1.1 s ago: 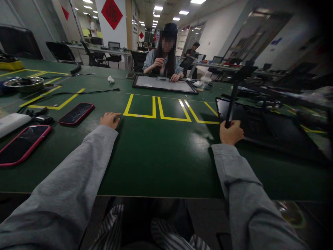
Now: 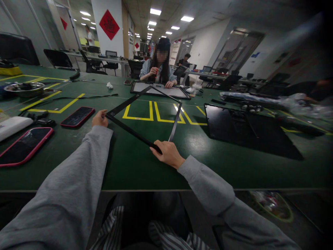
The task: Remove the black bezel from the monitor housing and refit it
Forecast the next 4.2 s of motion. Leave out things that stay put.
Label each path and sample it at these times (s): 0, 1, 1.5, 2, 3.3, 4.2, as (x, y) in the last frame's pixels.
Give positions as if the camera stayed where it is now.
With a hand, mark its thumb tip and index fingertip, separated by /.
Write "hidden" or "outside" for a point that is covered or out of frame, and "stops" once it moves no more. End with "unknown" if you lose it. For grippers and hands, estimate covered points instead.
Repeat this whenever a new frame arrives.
black rectangular bezel: (148, 116) (161, 123) (156, 118) (157, 117) (155, 114) (155, 114)
left hand: (106, 117)/(106, 111) (147, 137)/(147, 137) (126, 124)/(123, 116) (131, 132)/(129, 122) (133, 128)/(130, 125) (133, 127)/(130, 125)
right hand: (151, 149)/(153, 148) (166, 132)/(164, 133) (170, 133)/(172, 128) (172, 132)/(172, 128) (188, 127)/(189, 128) (187, 128)/(189, 129)

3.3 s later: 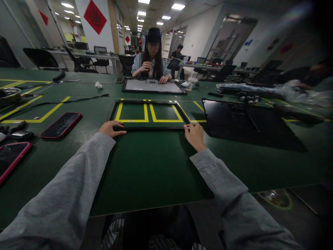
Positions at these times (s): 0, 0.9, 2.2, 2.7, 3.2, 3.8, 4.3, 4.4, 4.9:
right hand: (186, 126)/(187, 127) (184, 127)/(187, 127) (185, 127)/(187, 125) (185, 127)/(187, 125) (185, 126)/(187, 125) (190, 124)/(189, 122) (188, 125)/(188, 124) (190, 123)/(189, 122) (191, 120)/(189, 121)

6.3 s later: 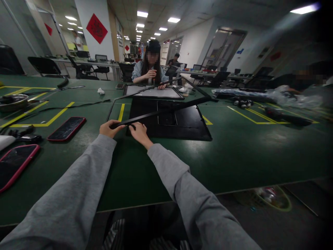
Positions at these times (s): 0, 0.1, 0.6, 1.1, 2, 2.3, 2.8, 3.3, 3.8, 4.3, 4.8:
black rectangular bezel: (159, 99) (159, 97) (158, 110) (161, 115) (151, 116) stops
black monitor housing: (168, 119) (164, 117) (150, 117) stops
left hand: (124, 125)/(120, 123) (123, 125)/(119, 122) (136, 130)/(132, 127) (139, 133)/(137, 130) (110, 126)/(107, 122) (111, 126)/(109, 124) (111, 125)/(108, 123) (111, 127)/(109, 125) (111, 126)/(108, 123) (112, 126)/(108, 123) (136, 125)/(133, 117)
right hand: (133, 124)/(132, 123) (141, 120)/(139, 120) (203, 118)/(200, 122) unknown

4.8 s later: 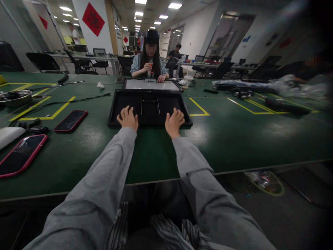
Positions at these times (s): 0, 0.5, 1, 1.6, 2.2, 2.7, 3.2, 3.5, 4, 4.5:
left hand: (135, 116)/(132, 108) (147, 122)/(146, 117) (147, 122)/(147, 118) (147, 121)/(146, 122) (114, 121)/(108, 114) (110, 121)/(109, 120) (155, 132)/(159, 128) (174, 151)/(175, 146) (167, 138)/(169, 135) (140, 120)/(142, 114)
right hand: (171, 115)/(175, 109) (152, 121)/(152, 115) (152, 121)/(153, 116) (152, 121)/(152, 118) (188, 121)/(192, 116) (191, 122)/(190, 117) (188, 107)/(182, 105) (186, 105)/(172, 99) (185, 107)/(173, 103) (199, 106)/(189, 109)

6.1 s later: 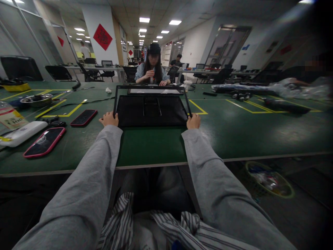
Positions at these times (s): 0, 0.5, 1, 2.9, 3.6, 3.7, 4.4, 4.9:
black rectangular bezel: (151, 106) (151, 110) (152, 110) (154, 113) (152, 112) stops
left hand: (117, 114)/(115, 113) (119, 116)/(116, 115) (118, 116)/(115, 112) (132, 90)/(122, 86) (147, 96)/(147, 91) (146, 97)/(145, 92) (125, 104)/(118, 98) (138, 116)/(132, 107)

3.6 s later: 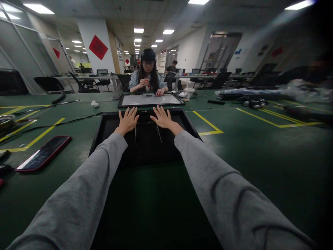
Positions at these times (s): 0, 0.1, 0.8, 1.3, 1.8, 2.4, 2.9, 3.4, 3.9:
left hand: (139, 114)/(138, 106) (137, 116)/(136, 107) (107, 127)/(99, 119) (124, 148)/(116, 133) (144, 154)/(145, 141) (144, 154)/(145, 144) stops
right hand: (150, 114)/(153, 106) (153, 113)/(156, 107) (182, 122)/(189, 114) (178, 141)/(187, 125) (148, 152)/(149, 136) (148, 152)/(148, 142) stops

